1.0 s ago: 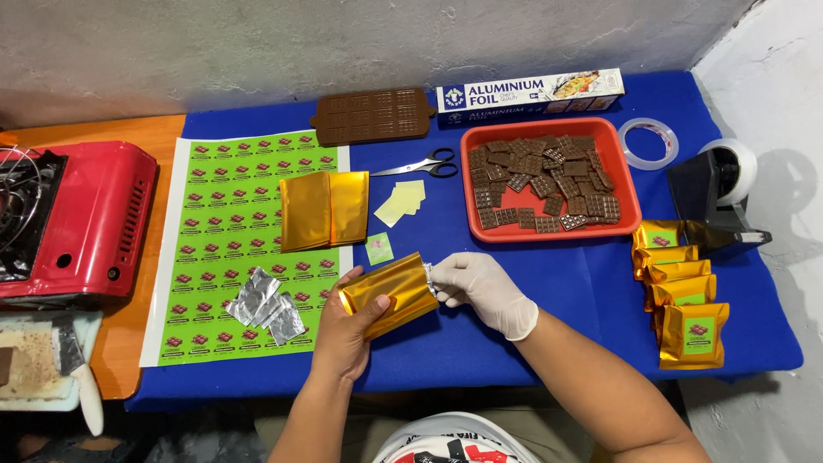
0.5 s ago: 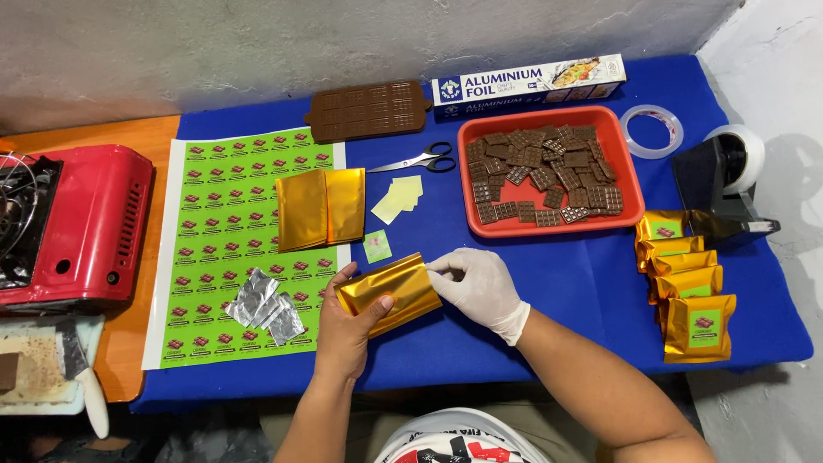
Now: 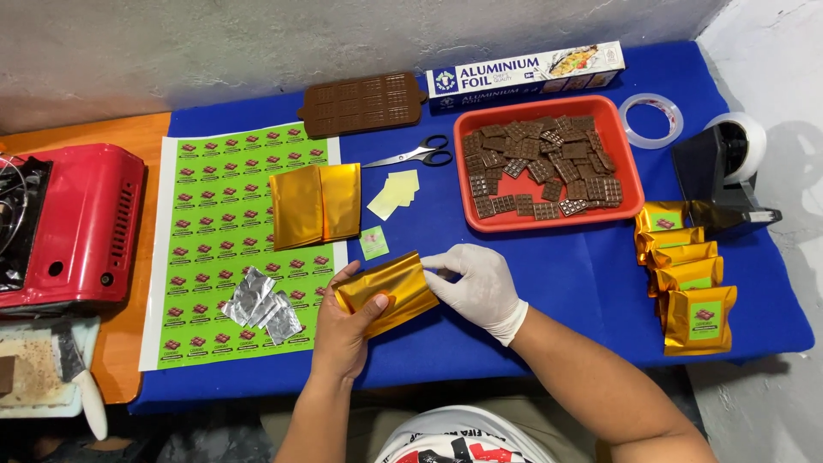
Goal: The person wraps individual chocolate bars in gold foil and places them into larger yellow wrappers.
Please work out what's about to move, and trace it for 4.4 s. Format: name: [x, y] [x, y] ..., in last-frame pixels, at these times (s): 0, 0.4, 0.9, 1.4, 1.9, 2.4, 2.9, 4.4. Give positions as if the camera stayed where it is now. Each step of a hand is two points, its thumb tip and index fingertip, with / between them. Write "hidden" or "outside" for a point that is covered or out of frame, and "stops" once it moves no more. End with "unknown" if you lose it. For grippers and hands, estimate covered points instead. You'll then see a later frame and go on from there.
gold foil pouch: [387, 293] [381, 295] [377, 302] [379, 310] [382, 315] [381, 311] [382, 300] [386, 356]
left hand: [389, 299]/[357, 266] [377, 298]/[363, 266] [372, 306]/[371, 267] [372, 311]/[376, 266] [372, 313]/[377, 268] [373, 310]/[375, 264] [375, 306]/[352, 261] [358, 341]/[359, 330]
right hand: [422, 272]/[417, 262] [430, 279]/[419, 276] [442, 295]/[425, 275] [432, 311]/[416, 296] [417, 331]/[415, 316] [449, 311]/[415, 297] [446, 329]/[409, 292] [403, 394]/[407, 382]

